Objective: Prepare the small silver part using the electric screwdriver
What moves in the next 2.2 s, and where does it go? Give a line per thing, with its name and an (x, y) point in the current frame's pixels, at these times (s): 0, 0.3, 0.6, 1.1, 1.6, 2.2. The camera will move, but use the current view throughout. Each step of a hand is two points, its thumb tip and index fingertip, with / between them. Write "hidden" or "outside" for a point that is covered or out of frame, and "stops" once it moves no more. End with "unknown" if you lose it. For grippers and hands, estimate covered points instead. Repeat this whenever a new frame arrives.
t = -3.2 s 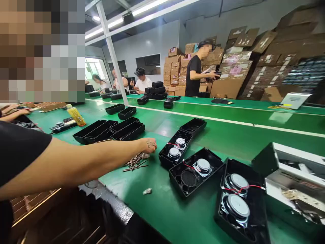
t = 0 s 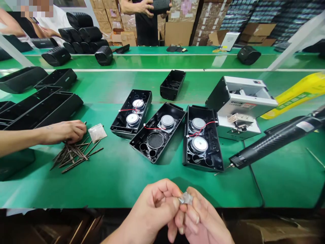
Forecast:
small silvery plastic packet: (185, 199) (182, 201) (191, 216) (272, 196) (244, 144) (264, 159)
black electric screwdriver: (277, 139) (277, 139) (277, 139) (277, 139) (301, 148) outside
tiny silver ring: hidden hidden hidden (233, 198) (232, 190) hidden
left hand: (186, 198)/(182, 208) (187, 200)/(185, 205) (201, 216)/(195, 219) (236, 200)/(238, 205) (236, 191)/(232, 192) (292, 211)/(263, 209)

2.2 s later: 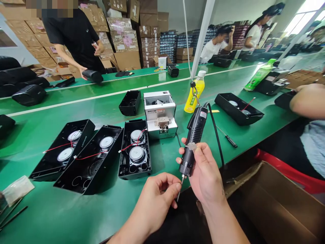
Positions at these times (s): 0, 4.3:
small silvery plastic packet: (191, 146) (119, 209)
black electric screwdriver: (193, 140) (185, 131)
left hand: (185, 182)/(180, 190) (98, 219)/(98, 239)
right hand: (197, 148)/(194, 152) (112, 206)/(125, 219)

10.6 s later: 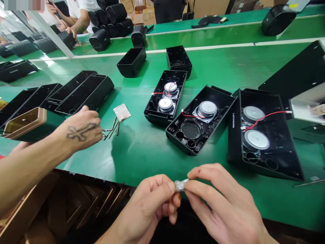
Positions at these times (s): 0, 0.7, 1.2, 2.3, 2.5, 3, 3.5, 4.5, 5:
small silvery plastic packet: (181, 184) (184, 192) (186, 195) (187, 190) (188, 194) (189, 192) (198, 202) (203, 196) (202, 198)
left hand: (180, 182)/(173, 203) (177, 191)/(188, 195) (179, 194)/(189, 201) (177, 191)/(183, 197) (177, 196)/(187, 202) (184, 198)/(194, 205) (214, 208)/(193, 213) (212, 198)/(200, 202) (212, 196)/(200, 201)
right hand: (194, 189)/(188, 189) (195, 192)/(196, 196) (199, 198)/(197, 202) (201, 200)/(201, 216) (200, 190)/(192, 203) (190, 192)/(194, 205) (204, 188)/(208, 211) (211, 196)/(211, 214) (210, 200)/(208, 215)

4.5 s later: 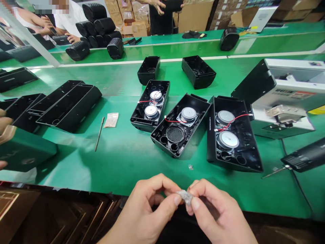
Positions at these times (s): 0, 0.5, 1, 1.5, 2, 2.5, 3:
small silvery plastic packet: (185, 197) (184, 199) (189, 196) (192, 194) (196, 192) stops
left hand: (186, 195)/(180, 201) (186, 194)/(180, 200) (183, 199)/(187, 209) (280, 219)/(276, 223) (266, 176)/(264, 160) (266, 174)/(273, 173) (264, 173)/(269, 175)
right hand: (190, 195)/(191, 213) (189, 199)/(188, 213) (199, 200)/(195, 208) (302, 223)/(271, 216) (287, 173)/(272, 174) (278, 171)/(265, 171) (278, 171)/(265, 171)

